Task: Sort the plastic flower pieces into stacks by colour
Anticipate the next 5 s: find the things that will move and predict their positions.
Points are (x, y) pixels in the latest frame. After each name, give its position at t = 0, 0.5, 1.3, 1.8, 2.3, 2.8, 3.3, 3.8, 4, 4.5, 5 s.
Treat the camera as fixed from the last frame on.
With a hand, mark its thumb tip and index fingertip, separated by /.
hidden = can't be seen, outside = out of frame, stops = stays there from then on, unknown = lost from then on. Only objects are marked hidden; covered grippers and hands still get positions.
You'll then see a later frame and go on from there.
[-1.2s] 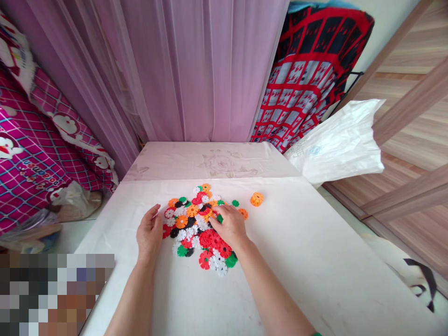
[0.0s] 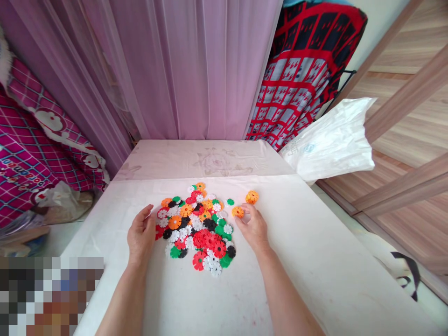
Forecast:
orange plastic flower piece: (205, 216) (205, 216) (205, 216) (205, 217) (239, 211) (238, 212) (239, 212) (238, 213) (238, 213) (238, 213) hidden
right hand: (237, 216)/(240, 206) (237, 217)/(239, 207) (206, 224)/(205, 229) (205, 221)/(204, 212) (241, 215)/(243, 205) (238, 216)/(238, 206) (239, 216)/(238, 207) (213, 212)/(209, 204) (207, 228)/(201, 222) (213, 215)/(204, 215) (222, 211)/(218, 204)

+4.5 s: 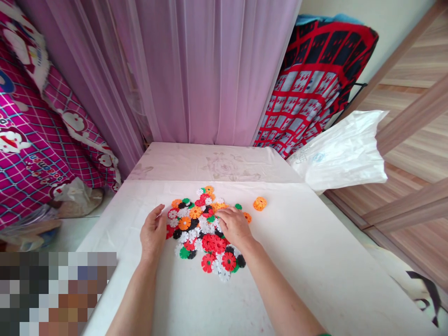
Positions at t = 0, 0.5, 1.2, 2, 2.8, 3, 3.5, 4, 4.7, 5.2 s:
orange plastic flower piece: (223, 207) (226, 211) (247, 217) (246, 217) (250, 217) hidden hidden hidden hidden hidden
orange plastic flower piece: hidden hidden (221, 208) (221, 208) (222, 208) (232, 206) (248, 215) stops
orange plastic flower piece: (216, 207) (216, 207) (216, 207) (216, 207) (216, 207) (216, 207) (216, 207) (216, 207) (217, 207) (234, 212)
right hand: (221, 218)/(212, 218) (230, 215)/(225, 208) (249, 220)/(248, 215) (246, 221)/(245, 214) (220, 212)/(219, 205) (230, 210)/(229, 203) (248, 219)/(248, 211) (246, 219)/(244, 212) (218, 211)/(212, 207) (235, 217)/(234, 208)

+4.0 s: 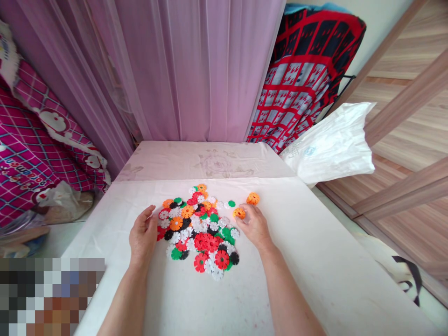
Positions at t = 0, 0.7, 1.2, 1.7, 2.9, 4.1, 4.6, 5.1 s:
orange plastic flower piece: (208, 205) (209, 205) (227, 209) (240, 212) (238, 214) hidden hidden hidden
orange plastic flower piece: (187, 212) (187, 212) (187, 212) (187, 212) (187, 212) (240, 211) stops
right hand: (239, 216)/(238, 208) (211, 209)/(205, 205) (228, 214)/(226, 205) (242, 218)/(244, 209) (197, 214)/(190, 213) (240, 215)/(241, 203) (239, 215)/(240, 203) (208, 213)/(202, 214)

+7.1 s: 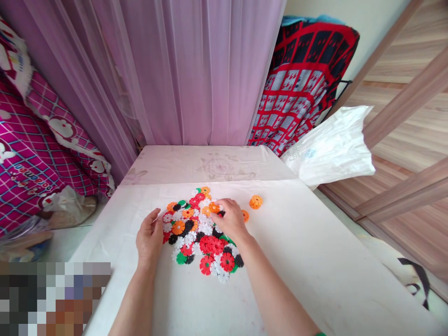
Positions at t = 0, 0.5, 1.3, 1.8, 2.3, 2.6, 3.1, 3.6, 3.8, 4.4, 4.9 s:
orange plastic flower piece: (214, 207) (244, 213) (245, 215) (245, 215) (245, 215) (245, 215) (245, 215) (245, 215) (245, 215) hidden hidden
orange plastic flower piece: hidden hidden hidden (219, 206) (219, 205) (217, 206) (218, 205) (217, 205) (241, 200) (244, 214) (243, 215)
right hand: (214, 213)/(214, 206) (244, 217)/(244, 212) (244, 219)/(243, 213) (219, 205)/(219, 208) (218, 208)/(220, 204) (214, 209)/(217, 201) (216, 209)/(221, 205) (222, 201)/(219, 201) (245, 199)/(244, 199) (249, 212)/(250, 213) (245, 218)/(247, 210)

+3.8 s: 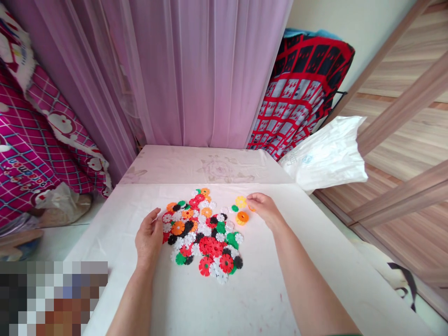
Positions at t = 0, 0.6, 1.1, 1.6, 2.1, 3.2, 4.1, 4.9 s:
orange plastic flower piece: (241, 202) (243, 216) (242, 216) (242, 217) (243, 216) hidden hidden hidden
orange plastic flower piece: (206, 212) (206, 212) (206, 212) (206, 212) (207, 211) (243, 216) stops
orange plastic flower piece: hidden hidden hidden (193, 225) (193, 225) (193, 225) (209, 225) (203, 226)
left hand: (159, 218)/(159, 210) (159, 218)/(158, 210) (159, 218)/(158, 210) (159, 218)/(158, 210) (159, 218)/(158, 210) (160, 218)/(158, 210) (205, 226)/(203, 224) (204, 226)/(202, 228)
right hand: (245, 201)/(243, 201) (248, 214)/(250, 215) (244, 220)/(247, 212) (243, 222)/(243, 213) (208, 213)/(210, 210) (248, 211)/(249, 214) (216, 224)/(216, 228) (212, 226)/(206, 227)

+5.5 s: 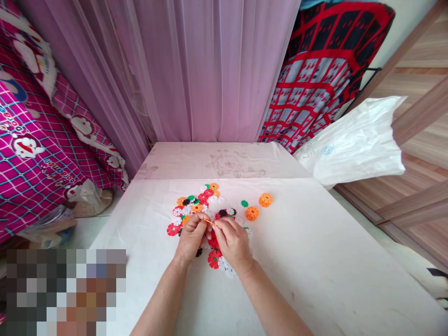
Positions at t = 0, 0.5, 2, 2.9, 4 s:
orange plastic flower piece: (209, 222) (212, 220) (255, 208) (251, 212) (257, 210)
white plastic flower piece: hidden (203, 216) (179, 210) (183, 210) hidden
left hand: (210, 218)/(208, 220) (211, 218)/(211, 221) (173, 208)/(179, 211) (176, 208)/(181, 211) (153, 208)/(158, 208)
right hand: (217, 225)/(210, 225) (220, 222)/(214, 224) (261, 205)/(263, 206) (261, 208)/(259, 208) (214, 190)/(210, 187)

